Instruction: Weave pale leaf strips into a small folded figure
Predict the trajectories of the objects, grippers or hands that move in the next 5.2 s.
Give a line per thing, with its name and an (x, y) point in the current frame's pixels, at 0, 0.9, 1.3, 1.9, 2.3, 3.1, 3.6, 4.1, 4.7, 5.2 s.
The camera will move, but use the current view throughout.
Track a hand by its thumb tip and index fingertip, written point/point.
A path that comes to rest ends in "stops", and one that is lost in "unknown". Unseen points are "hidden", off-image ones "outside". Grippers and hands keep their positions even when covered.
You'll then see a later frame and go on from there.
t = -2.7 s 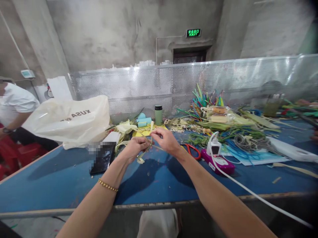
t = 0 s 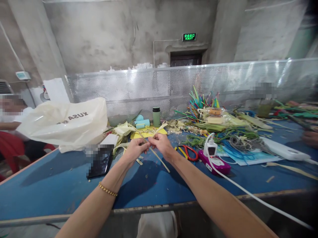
left hand: (153, 144)/(148, 149) (148, 141)/(148, 145) (149, 141)/(146, 145) (149, 141)/(146, 144) (147, 139)/(146, 144) (147, 140)/(147, 142) (148, 142)/(146, 143) (150, 144)/(150, 145) (153, 144)/(151, 146) (153, 145)/(150, 148)
right hand: (148, 138)/(152, 142) (149, 137)/(152, 143) (149, 143)/(151, 148) (149, 142)/(148, 147) (150, 140)/(149, 145) (147, 143)/(149, 147) (148, 145)/(149, 149) (149, 137)/(152, 142) stops

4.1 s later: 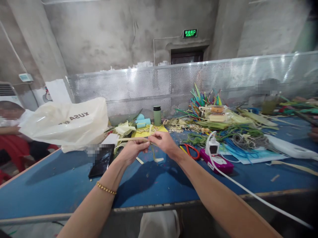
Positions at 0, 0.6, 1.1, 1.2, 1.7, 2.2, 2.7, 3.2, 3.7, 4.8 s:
left hand: (151, 143)/(150, 144) (153, 143)/(152, 146) (153, 144)/(151, 147) (153, 144)/(151, 147) (151, 142)/(149, 148) (155, 149)/(154, 148) (154, 144)/(153, 146) (155, 147)/(154, 150) (154, 145)/(152, 149) (153, 144)/(151, 150)
right hand: (149, 136)/(153, 141) (148, 137)/(152, 141) (148, 137)/(152, 141) (148, 137)/(152, 141) (155, 130)/(156, 138) (149, 138)/(150, 141) (149, 140)/(152, 142) (150, 141)/(152, 143) (149, 138)/(150, 141) (149, 138)/(154, 141)

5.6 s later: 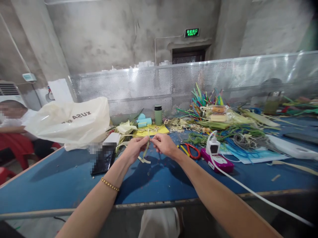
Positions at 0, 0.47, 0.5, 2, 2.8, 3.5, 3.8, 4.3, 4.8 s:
left hand: (150, 138)/(150, 144) (150, 139)/(146, 145) (150, 139)/(145, 145) (150, 139)/(147, 147) (153, 142)/(151, 148) (156, 145)/(153, 151) (156, 146)/(153, 152) (157, 145)/(155, 150) (154, 140)/(155, 147)

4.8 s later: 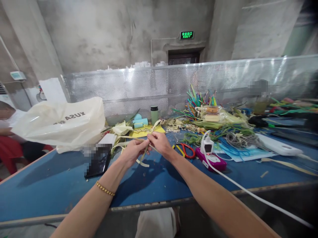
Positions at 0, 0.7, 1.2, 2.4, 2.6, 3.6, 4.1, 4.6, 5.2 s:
pale leaf strips woven figure: (149, 142) (149, 144) (148, 143) (146, 142) (146, 140) (142, 141) (141, 141) (144, 139) (144, 140)
left hand: (150, 140)/(151, 147) (153, 145)/(148, 151) (151, 147)/(147, 150) (153, 149)/(148, 152) (150, 143)/(146, 147) (145, 138)/(141, 144) (144, 138)/(139, 145) (145, 137)/(141, 144) (145, 140)/(141, 146)
right hand: (148, 135)/(152, 143) (148, 135)/(151, 143) (146, 136)/(149, 141) (146, 137)/(147, 141) (146, 133)/(147, 136) (144, 143)/(145, 147) (142, 145)/(142, 149) (146, 139)/(146, 142) (145, 142)/(148, 146)

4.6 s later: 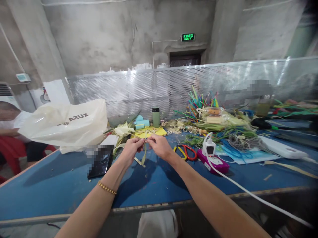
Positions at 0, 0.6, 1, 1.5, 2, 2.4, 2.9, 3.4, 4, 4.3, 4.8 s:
left hand: (147, 139)/(143, 146) (147, 141)/(143, 148) (146, 139)/(143, 143) (149, 141)/(145, 147) (150, 142)/(148, 147) (151, 143)/(147, 147) (154, 149)/(149, 151) (153, 146)/(150, 151) (153, 148)/(150, 152) (145, 140)/(145, 142) (147, 140)/(147, 140)
right hand: (148, 140)/(148, 144) (147, 144)/(150, 148) (146, 143)/(148, 147) (149, 135)/(150, 141) (148, 138)/(149, 140) (148, 139)/(149, 141) (147, 141)/(148, 143) (149, 137)/(152, 142) (149, 137)/(151, 142) (154, 131)/(153, 135) (148, 139)/(148, 143)

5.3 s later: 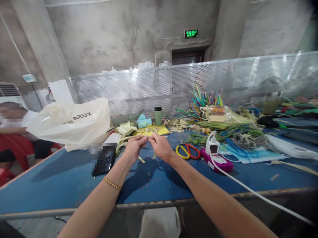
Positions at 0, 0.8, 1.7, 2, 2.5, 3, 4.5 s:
left hand: (149, 138)/(147, 142) (149, 137)/(147, 142) (150, 137)/(146, 145) (148, 136)/(144, 141) (152, 138)/(146, 145) (153, 142)/(151, 148) (155, 142)/(153, 146)

